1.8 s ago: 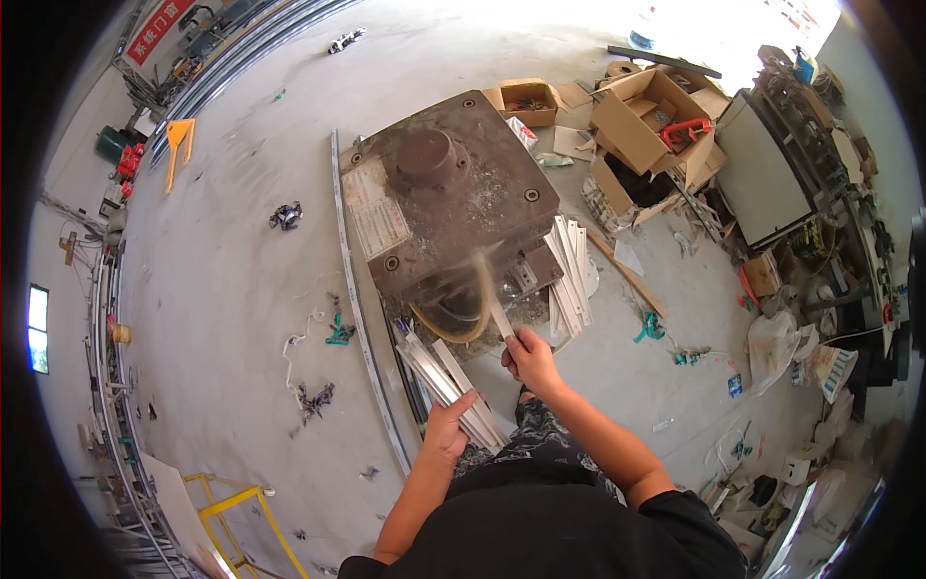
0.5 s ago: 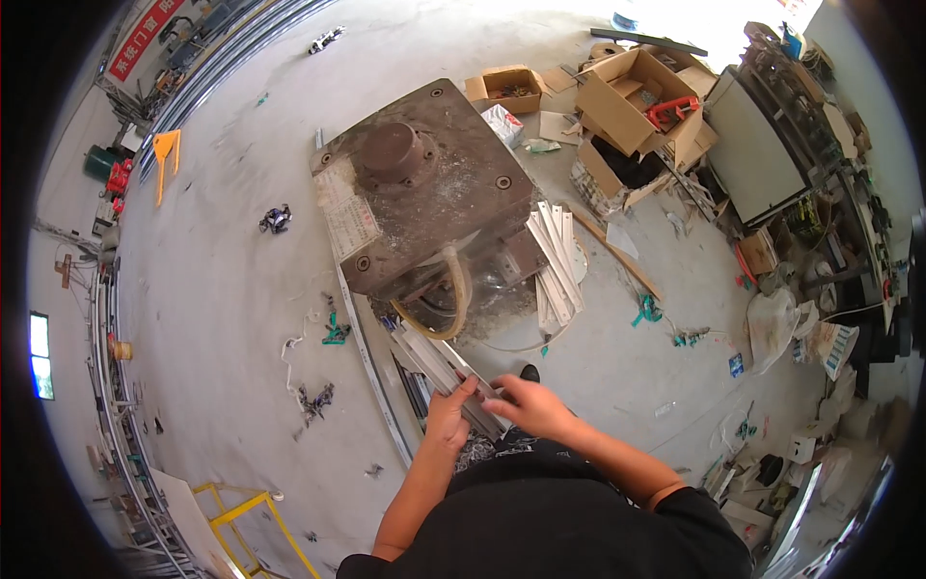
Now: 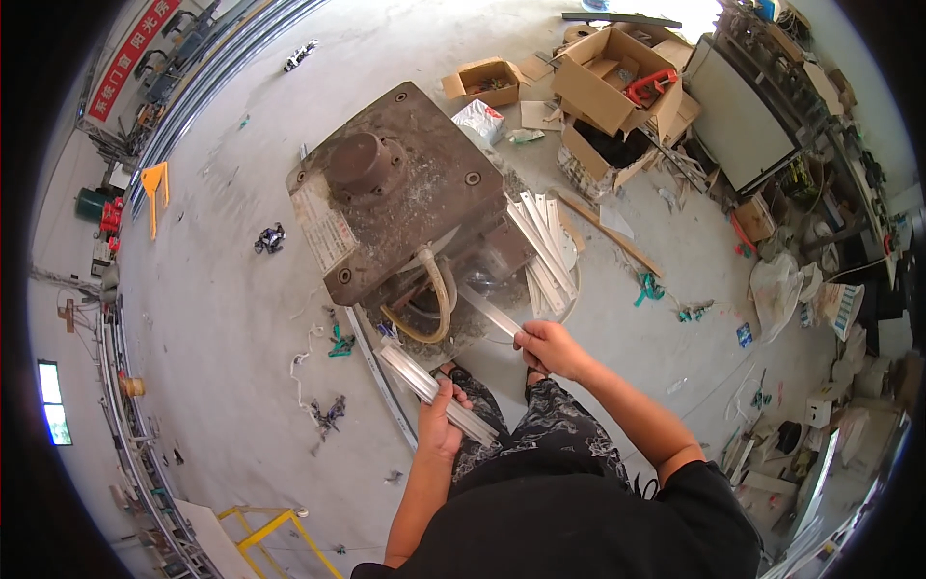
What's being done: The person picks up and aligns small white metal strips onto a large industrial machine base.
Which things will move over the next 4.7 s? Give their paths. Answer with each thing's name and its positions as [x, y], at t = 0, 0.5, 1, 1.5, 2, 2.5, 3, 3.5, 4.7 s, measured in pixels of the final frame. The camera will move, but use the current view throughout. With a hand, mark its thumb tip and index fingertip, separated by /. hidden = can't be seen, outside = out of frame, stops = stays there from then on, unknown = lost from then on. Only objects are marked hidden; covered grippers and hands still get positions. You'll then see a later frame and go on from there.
bundle of white metal strips: [438, 394] [436, 392] [429, 386] [407, 383] [407, 386] [444, 405] [464, 400] [463, 388] [413, 385]
white metal strip: [495, 316] [492, 307] [477, 312] [481, 315] [475, 307] [490, 327] [494, 346] [498, 391] [482, 318]
left hand: [447, 383]/[448, 386] [446, 380]/[447, 383] [441, 376]/[441, 381] [418, 369]/[421, 376] [426, 385]/[429, 396] [458, 403]/[460, 414] [484, 401]/[487, 401] [467, 405]/[457, 405] [441, 401]/[440, 405]
right hand: [518, 335]/[520, 351] [516, 326]/[519, 341] [488, 332]/[490, 347] [490, 334]/[493, 348] [478, 314]/[482, 329] [473, 306]/[481, 305] [487, 330]/[494, 327] [526, 366]/[537, 342] [497, 344]/[498, 360]

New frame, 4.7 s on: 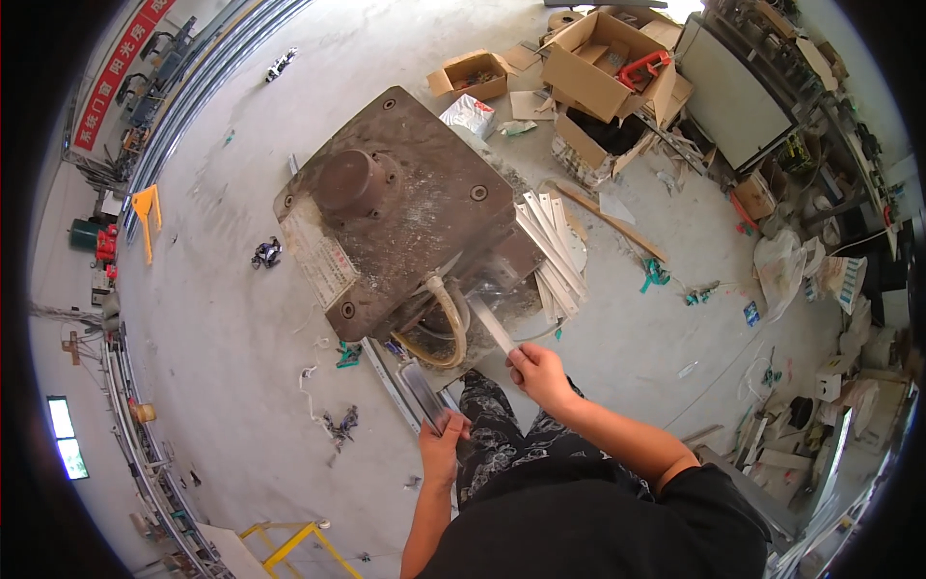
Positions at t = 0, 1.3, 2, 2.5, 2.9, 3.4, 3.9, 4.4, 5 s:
bundle of white metal strips: [428, 401] [412, 412] [395, 378] [440, 403] [459, 422] [478, 417] [494, 394] [467, 404] [459, 415]
white metal strip: [493, 327] [513, 322] [510, 317] [493, 318] [494, 324] [542, 366] [561, 288] hidden hidden
left hand: [459, 416]/[457, 419] [418, 413]/[429, 409] [411, 379]/[411, 372] [454, 402]/[445, 390] [477, 420]/[465, 410] [501, 420]/[491, 409] [518, 406]/[515, 398] [491, 406]/[495, 408] [477, 414]/[480, 415]
right hand: [511, 352]/[512, 368] [512, 336]/[514, 352] [523, 334]/[525, 349] [504, 337]/[503, 348] [511, 346]/[511, 356] [548, 373]/[550, 381] [568, 312]/[576, 306] [533, 375]/[534, 384] [525, 355]/[526, 364]

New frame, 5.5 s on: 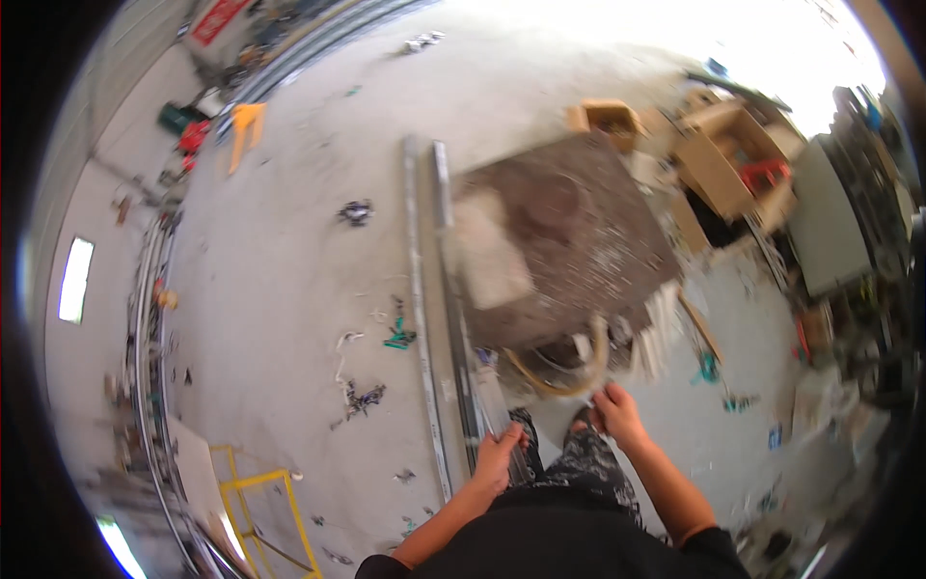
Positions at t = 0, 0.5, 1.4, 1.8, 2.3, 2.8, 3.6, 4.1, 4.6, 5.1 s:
bundle of white metal strips: [499, 423] [470, 385] [539, 419] [572, 411] [608, 433] [549, 444] [504, 418] [482, 418] [444, 398] [446, 379]
white metal strip: [590, 365] [604, 357] [583, 354] [582, 353] [611, 374] [597, 443] [594, 361] [589, 373] [584, 363] [580, 350]
left hand: [517, 427]/[519, 428] [483, 378]/[484, 383] [557, 437]/[552, 440] [589, 423]/[583, 420] [618, 459]/[614, 456] [536, 455]/[549, 438] [522, 440]/[515, 436] [501, 438]/[494, 436] [449, 389]/[458, 390] [450, 375]/[454, 372]
right hand: [595, 393]/[595, 405] [606, 373]/[607, 386] [583, 364]/[589, 367] [582, 368]/[587, 368] [632, 395]/[631, 389] [613, 456]/[621, 444] [610, 391]/[609, 405] [597, 401]/[593, 412] [590, 384]/[586, 399] [584, 386]/[579, 400]

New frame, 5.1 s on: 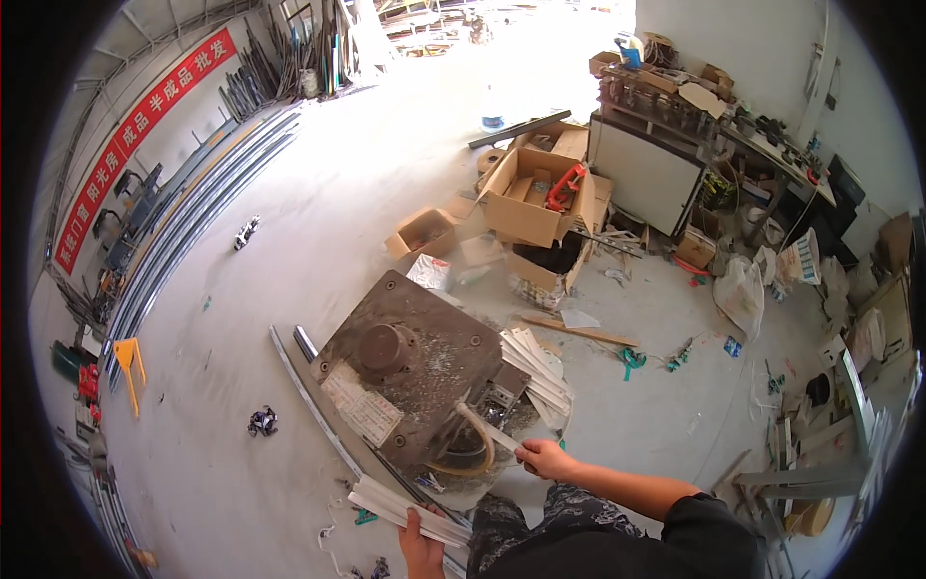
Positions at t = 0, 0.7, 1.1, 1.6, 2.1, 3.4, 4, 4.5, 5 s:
bundle of white metal strips: [409, 515] [500, 517] [511, 515] [523, 499] [521, 496] [504, 507] [517, 505] [513, 509] [494, 515]
white metal strip: [492, 430] [500, 438] [576, 458] [545, 385] hidden hidden hidden hidden hidden
white metal strip: hidden hidden hidden hidden [529, 475] [522, 493] [543, 496] [544, 499] [515, 442]
left hand: [409, 510]/[412, 507] [508, 514]/[507, 508] [519, 513]/[521, 507] [538, 496]/[535, 486] [538, 487]/[547, 477] [528, 500]/[520, 489] [538, 499]/[529, 491] [537, 502]/[528, 498] [508, 509]/[497, 503]
right hand: [516, 451]/[521, 464] [519, 455]/[525, 462] [573, 463]/[576, 468] [562, 408]/[565, 399] [566, 500]/[570, 485] [563, 514]/[567, 498] [569, 502]/[563, 501] [567, 507]/[562, 504] [548, 451]/[545, 441]

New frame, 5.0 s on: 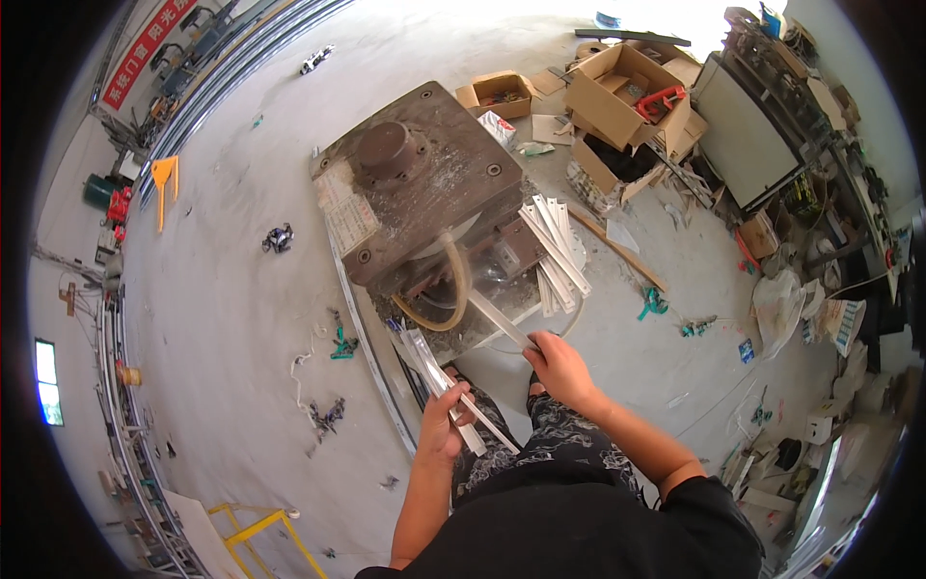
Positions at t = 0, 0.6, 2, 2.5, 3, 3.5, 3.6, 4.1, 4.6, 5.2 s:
bundle of white metal strips: [447, 392] [442, 376] [370, 338] [433, 386] [446, 412] [437, 406] [435, 403] [427, 398] [427, 388] [383, 364]
white metal strip: [502, 321] [508, 300] [522, 308] [522, 325] [512, 326] [537, 361] [542, 356] [515, 312] [506, 311] [506, 312]
left hand: [463, 391]/[456, 380] [456, 375]/[457, 364] [374, 327]/[381, 330] [432, 375]/[440, 378] [450, 402]/[456, 405] [440, 399]/[441, 393] [439, 395]/[443, 392] [429, 388]/[435, 391] [430, 378]/[435, 379] [385, 353]/[391, 356]
right hand: [531, 347]/[533, 334] [534, 322]/[536, 329] [526, 319]/[526, 324] [512, 315]/[516, 314] [502, 310]/[505, 310] [548, 365]/[534, 358] [533, 361]/[534, 331] [521, 323]/[514, 302] [514, 329]/[518, 339] [507, 323]/[511, 332]

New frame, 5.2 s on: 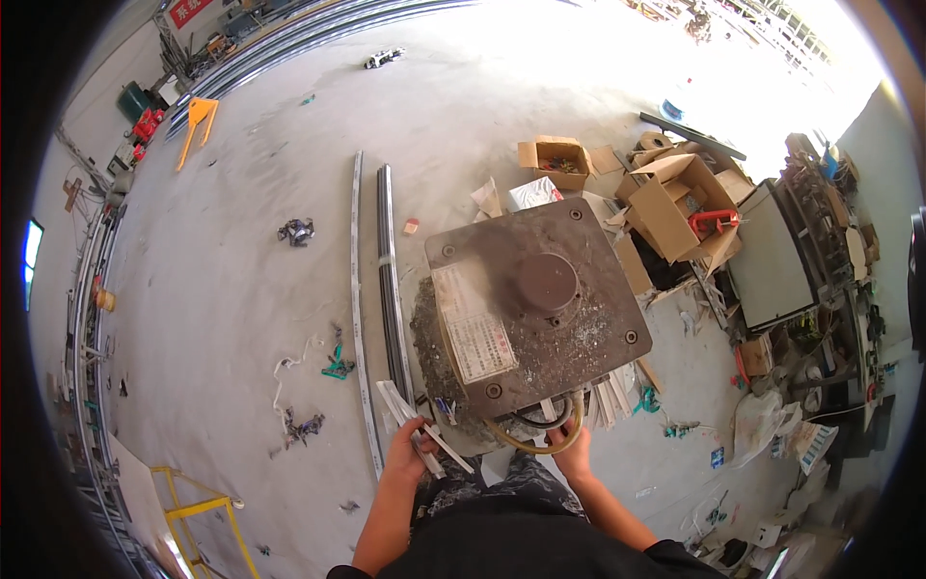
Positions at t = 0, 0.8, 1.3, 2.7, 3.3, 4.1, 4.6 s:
bundle of white metal strips: [414, 430] [454, 463] [480, 473] [483, 475] [462, 473] [444, 454] [432, 441]
white metal strip: hidden hidden hidden [514, 473] [566, 418] [552, 406] [547, 404]
left hand: [419, 420]/[424, 424] [465, 464]/[468, 456] [492, 474]/[495, 467] [512, 480]/[502, 469] [472, 469]/[475, 467] [453, 451]/[457, 450] [443, 436]/[443, 441]
right hand: [549, 424]/[550, 432] [548, 424]/[544, 431] [542, 427]/[538, 433] [533, 500]/[532, 488] [576, 429]/[572, 441] [556, 426]/[553, 438] [555, 427]/[550, 439]

